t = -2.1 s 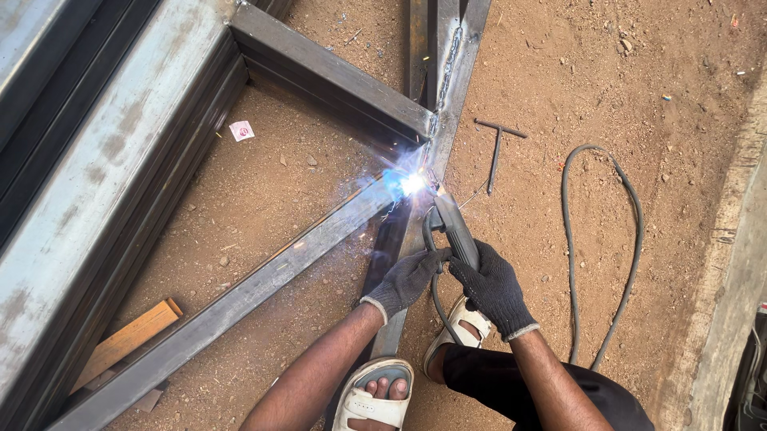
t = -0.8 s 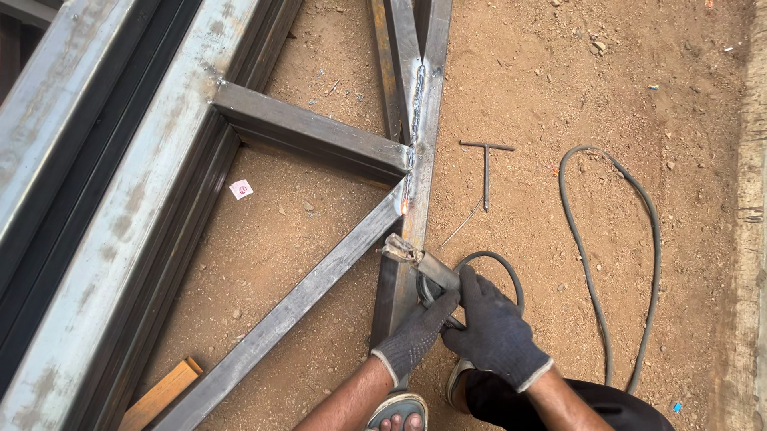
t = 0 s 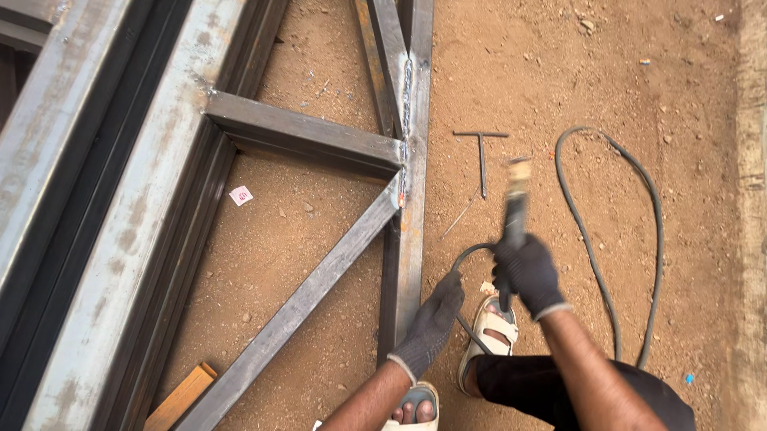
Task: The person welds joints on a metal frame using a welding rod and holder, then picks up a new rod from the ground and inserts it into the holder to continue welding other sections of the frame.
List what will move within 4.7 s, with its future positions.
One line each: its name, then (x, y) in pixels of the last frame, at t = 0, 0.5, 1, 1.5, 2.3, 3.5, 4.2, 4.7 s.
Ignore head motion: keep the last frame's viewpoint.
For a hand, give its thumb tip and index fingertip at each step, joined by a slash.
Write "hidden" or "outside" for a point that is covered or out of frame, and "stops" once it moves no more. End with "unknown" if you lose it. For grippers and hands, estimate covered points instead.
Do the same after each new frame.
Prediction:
welding electrode holder: (515, 221) (602, 227) (621, 269) (640, 273) (739, 372) hidden hidden (656, 401)
long welding rod: hidden hidden hidden hidden outside outside outside (596, 349)
black welding cable: (461, 257) (476, 254) (483, 267) (480, 257) outside hidden outside outside
left hand: (459, 293)/(456, 276) (473, 272)/(455, 262) (423, 235)/(408, 233) (411, 230)/(395, 228) (695, 397)/(670, 382) unknown
right hand: (483, 246)/(504, 242) (576, 252)/(577, 252) (592, 291)/(590, 296) (615, 289)/(600, 297) outside outside outside outside

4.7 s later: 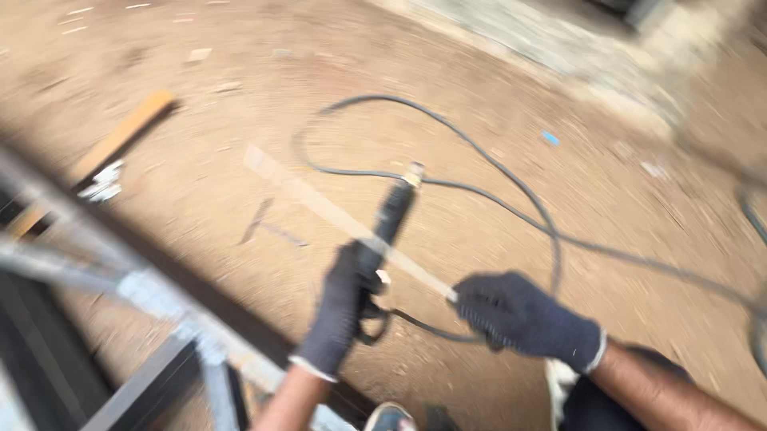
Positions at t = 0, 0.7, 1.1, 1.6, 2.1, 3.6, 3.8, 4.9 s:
welding electrode holder: (389, 221) (352, 229) (351, 212) (321, 260) (335, 213) (358, 217) (335, 238) hidden
long welding rod: (350, 224) (309, 279) (277, 322) (144, 382) (106, 279) (221, 270) (174, 279) hidden
black welding cable: (545, 227) (351, 392) (361, 384) (326, 329) (329, 317) (348, 309) (337, 309) hidden
left hand: (352, 246)/(373, 247) (359, 285)/(337, 243) (273, 278)/(301, 262) (85, 379)/(131, 326) (127, 333)/(132, 333) (159, 325)/(140, 333) (141, 331)/(133, 355) (198, 430)/outside
right hand: (469, 309)/(463, 315) (365, 197)/(343, 210) (354, 212)/(347, 199) (337, 300)/(322, 249) (346, 258)/(345, 221) (361, 240)/(368, 213) (343, 256)/(342, 225) (284, 314)/(284, 286)

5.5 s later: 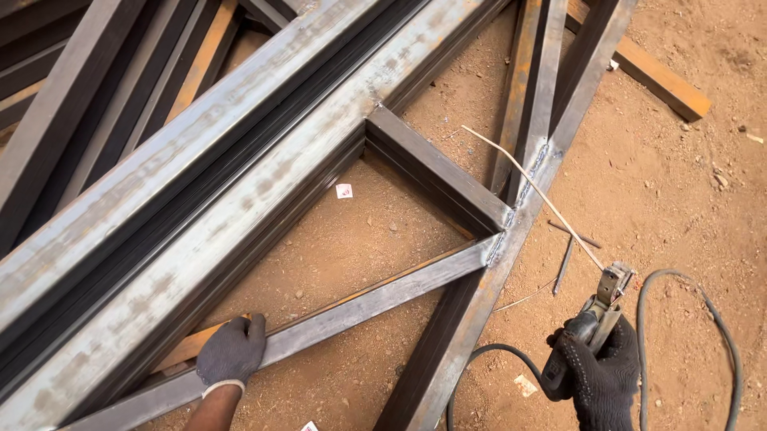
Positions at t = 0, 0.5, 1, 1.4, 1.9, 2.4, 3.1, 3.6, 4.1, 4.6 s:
welding electrode holder: (593, 326) (637, 313) outside outside outside (702, 377) (688, 384) (699, 418) outside outside
long welding rod: (536, 189) (596, 162) outside outside outside outside outside outside outside outside
short thin welding rod: (515, 303) (515, 303) (515, 303) (568, 244) (576, 225) (560, 157) (606, 167) outside outside hidden
metal T-handle wrench: (566, 255) (566, 255) (566, 255) (566, 255) (566, 255) (566, 255) (614, 175) outside outside hidden
black welding cable: (479, 351) (500, 332) (565, 327) (559, 333) (521, 325) (526, 279) (510, 277) (476, 321) (485, 363) outside
left hand: (260, 313)/(251, 334) (350, 317)/(337, 301) (513, 296)/(498, 282) (501, 293)/(485, 284) (503, 264)/(501, 264) (500, 178)/(492, 182) (532, 198)/(528, 201) (597, 214)/(591, 226) (560, 231)/(560, 245) (545, 416)/(531, 424)
right hand: (567, 336)/(587, 319) (612, 323)/(642, 301) outside outside outside (735, 362)/(701, 350) (733, 376)/(710, 360) (744, 403)/(717, 385) outside/(752, 408) outside

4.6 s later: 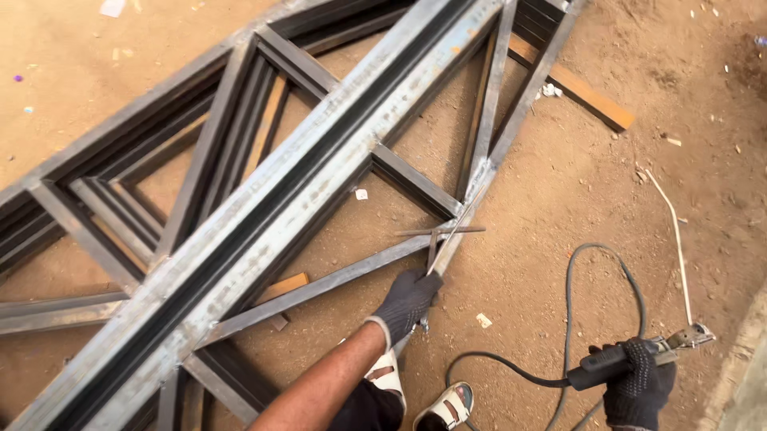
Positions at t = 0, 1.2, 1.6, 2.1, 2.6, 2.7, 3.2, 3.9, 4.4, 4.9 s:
welding electrode holder: (629, 359) (596, 356) (603, 393) (450, 385) (377, 373) (394, 399) (454, 385) (421, 210) (437, 167) hidden
long welding rod: (678, 239) (586, 243) (616, 259) (495, 250) (434, 252) (452, 271) (515, 275) (412, 161) (425, 124) hidden
short thin welding rod: (453, 233) (284, 233) (302, 188) (307, 143) (310, 201) (313, 201) (321, 162) (361, 147) (362, 143) (366, 111)
metal T-handle wrench: (433, 249) (230, 238) (247, 138) (217, 86) (240, 161) (250, 165) (292, 124) (344, 122) (355, 128) (354, 105)
black welding cable: (461, 357) (466, 380) (484, 331) (399, 298) (393, 283) (424, 291) (467, 259) (454, 191) (375, 200) (422, 202)
left hand: (443, 282)/(443, 293) (282, 304)/(293, 306) (290, 223)/(302, 233) (274, 186)/(283, 199) (269, 240)/(274, 252) (273, 242)/(277, 255) (288, 201)/(287, 219) (341, 160)/(339, 163) (346, 155)/(345, 159) (350, 128)/(348, 133)
right hand: (639, 352)/(639, 351) (576, 345)/(589, 363) (563, 363)/(569, 381) (430, 358)/(441, 379) (361, 352)/(363, 370) (376, 378)/(379, 398) (438, 359)/(442, 381) (406, 210)/(430, 209) (422, 169)/(444, 168) (453, 191)/(477, 198)

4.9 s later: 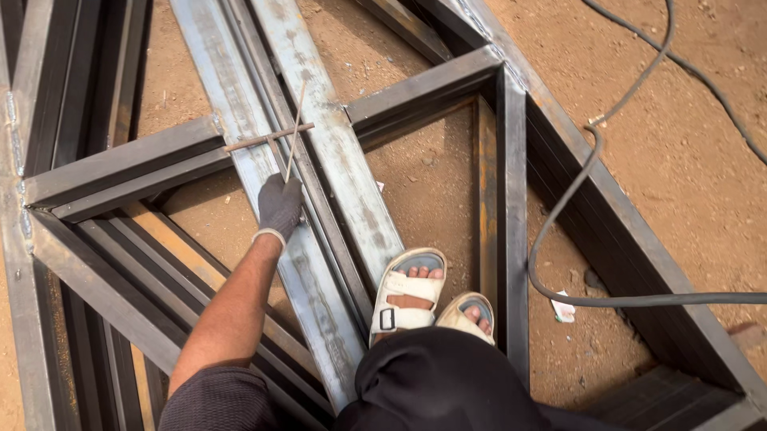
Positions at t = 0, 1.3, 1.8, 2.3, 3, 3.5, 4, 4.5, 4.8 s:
welding electrode holder: hidden outside outside (482, 275) (493, 301) (507, 286) (522, 323) (512, 325) (513, 332)
long welding rod: hidden hidden hidden (430, 213) (419, 212) (437, 216) (452, 219) (443, 238) (443, 248)
short thin welding rod: (295, 132) (416, 178) (332, 169) (277, 163) (334, 182) (345, 189) (335, 123) (326, 136) (327, 128)
metal T-handle wrench: (276, 152) (386, 247) outside (281, 208) (319, 213) (324, 208) (310, 229) (311, 237) (311, 243)
black welding cable: (539, 245) (646, 352) outside (656, 298) (640, 255) (667, 273) (663, 265) (648, 263) (641, 264)
left hand: (293, 180)/(293, 188) (397, 292)/(400, 280) outside/(394, 390) (311, 229)/(321, 237) (343, 231)/(347, 240) (340, 230)/(334, 235) (347, 175)/(359, 177) (344, 178)/(352, 173) (349, 182)/(355, 175)
right hand: (611, 194)/(667, 174) outside outside (455, 287)/(498, 248) (461, 316)/(503, 281) (476, 305)/(507, 278) (485, 339)/(519, 296) (481, 344)/(513, 302) (482, 350)/(514, 314)

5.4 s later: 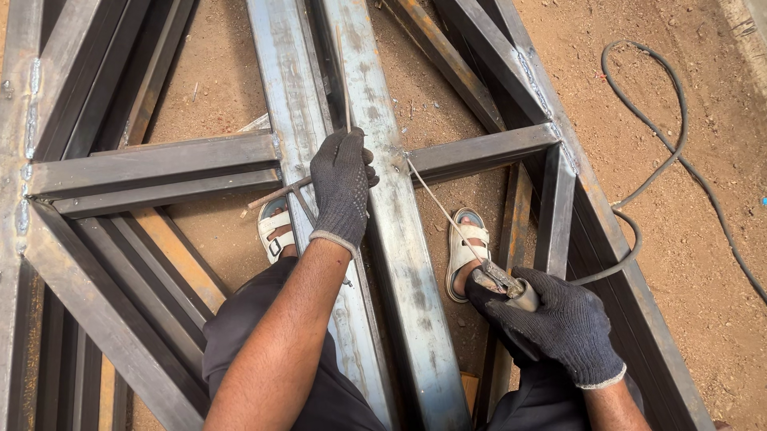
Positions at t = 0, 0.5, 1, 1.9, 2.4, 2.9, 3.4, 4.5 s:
welding electrode holder: (518, 293) (516, 292) (514, 295) (515, 287) (522, 283) (513, 282) (539, 264) (541, 262)
long welding rod: (443, 211) (444, 212) (439, 212) (442, 213) (448, 201) (446, 210) (488, 162) (494, 150)
short thin welding rod: (344, 81) (351, 86) (340, 96) (338, 96) (339, 94) (339, 103) (381, 127) (365, 165)
metal T-handle wrench: (304, 206) (303, 207) (301, 204) (300, 209) (300, 206) (299, 202) (292, 202) (276, 214)
black welding cable: (626, 217) (625, 217) (632, 214) (628, 214) (628, 218) (626, 221) (635, 227) (614, 233)
left hand: (359, 134)/(362, 133) (363, 139)/(365, 139) (353, 140)/(361, 143) (353, 142)/(360, 145) (355, 140)/(361, 146) (359, 146)/(349, 124) (366, 149)/(380, 142) (366, 187)/(364, 189)
right hand: (489, 309)/(517, 274) (488, 310)/(515, 275) (485, 311)/(511, 275) (484, 306)/(514, 269) (494, 300)/(520, 263) (488, 299)/(514, 265) (512, 276)/(538, 249) (506, 271)/(537, 247)

